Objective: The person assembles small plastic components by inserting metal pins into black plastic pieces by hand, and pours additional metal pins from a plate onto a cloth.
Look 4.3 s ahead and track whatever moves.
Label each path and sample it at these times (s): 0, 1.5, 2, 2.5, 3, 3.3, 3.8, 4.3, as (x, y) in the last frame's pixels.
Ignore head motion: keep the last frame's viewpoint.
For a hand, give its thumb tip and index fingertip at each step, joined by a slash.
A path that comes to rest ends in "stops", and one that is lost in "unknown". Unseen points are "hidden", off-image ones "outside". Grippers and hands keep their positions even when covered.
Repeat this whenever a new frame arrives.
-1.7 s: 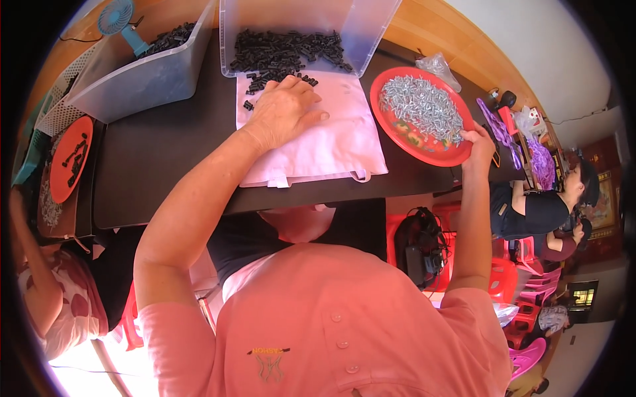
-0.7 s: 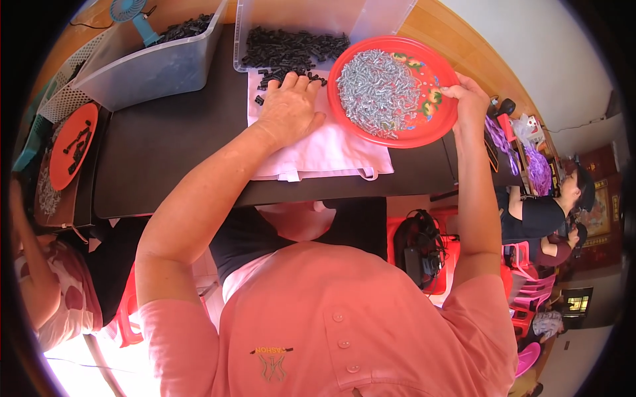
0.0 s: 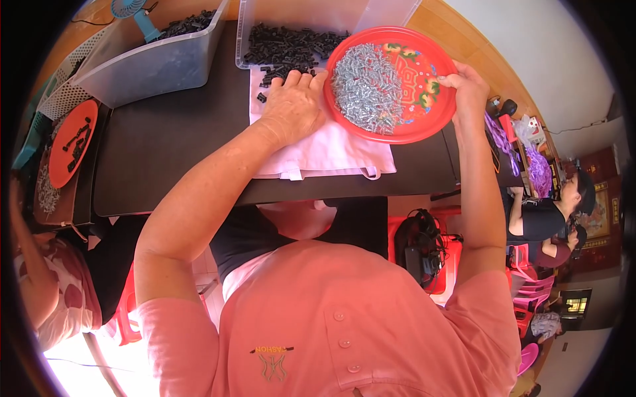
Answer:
red plate of metal pins: (391, 85) (407, 81) (412, 83) (423, 115) (418, 104) (419, 106) (420, 105) (419, 101)
left hand: (316, 111)/(322, 72) (315, 111)/(320, 76) (315, 111)/(322, 79) (307, 101)/(316, 81) (322, 112)/(322, 88) stops
right hand: (444, 77)/(444, 62) (458, 74)/(461, 60) (461, 80)/(465, 67) (470, 122)/(473, 111) (466, 105)/(470, 96) (464, 110)/(469, 100) (465, 118)/(468, 109) (463, 117)/(466, 108)

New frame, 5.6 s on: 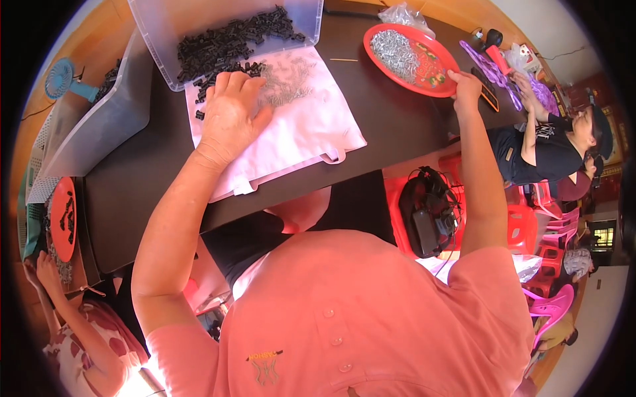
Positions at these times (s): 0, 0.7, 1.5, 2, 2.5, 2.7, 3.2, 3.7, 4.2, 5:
small metal pin: hidden hidden (294, 83) (243, 79) (237, 82) (250, 67) (252, 68) (254, 70) (246, 79) (240, 79)
left hand: (263, 109)/(259, 83) (227, 82)/(225, 69) (231, 75)/(240, 81) (235, 78)/(244, 87) (227, 79)/(235, 85) (211, 88)/(210, 96) (215, 105)/(213, 101) (217, 113)/(216, 105) (227, 82)/(232, 73) (237, 85)/(238, 80)
right hand: (450, 72)/(456, 68) (357, 135)/(350, 131) (309, 83)/(309, 79) (254, 76)/(253, 73) (242, 83)/(242, 79) (258, 69)/(257, 66) (258, 71)/(261, 68) (259, 73)/(261, 70) (257, 80)/(258, 77) (257, 85)/(250, 77)

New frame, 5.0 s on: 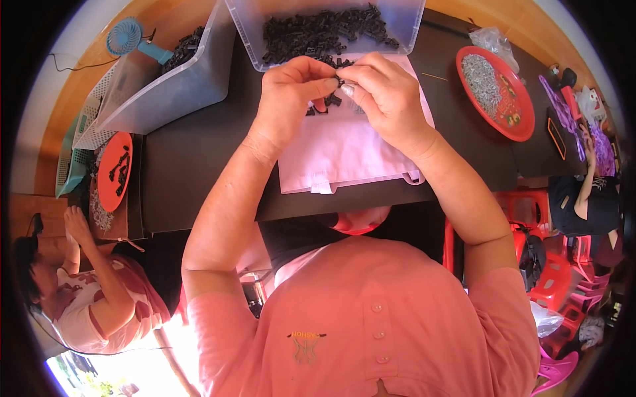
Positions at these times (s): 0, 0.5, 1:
small black plastic piece: (339, 81) (330, 67) (327, 68)
left hand: (333, 82)/(334, 77) (325, 68)/(329, 63) (323, 71)/(322, 66)
right hand: (354, 87)/(349, 78) (350, 102)/(346, 94) (351, 101)/(346, 96)

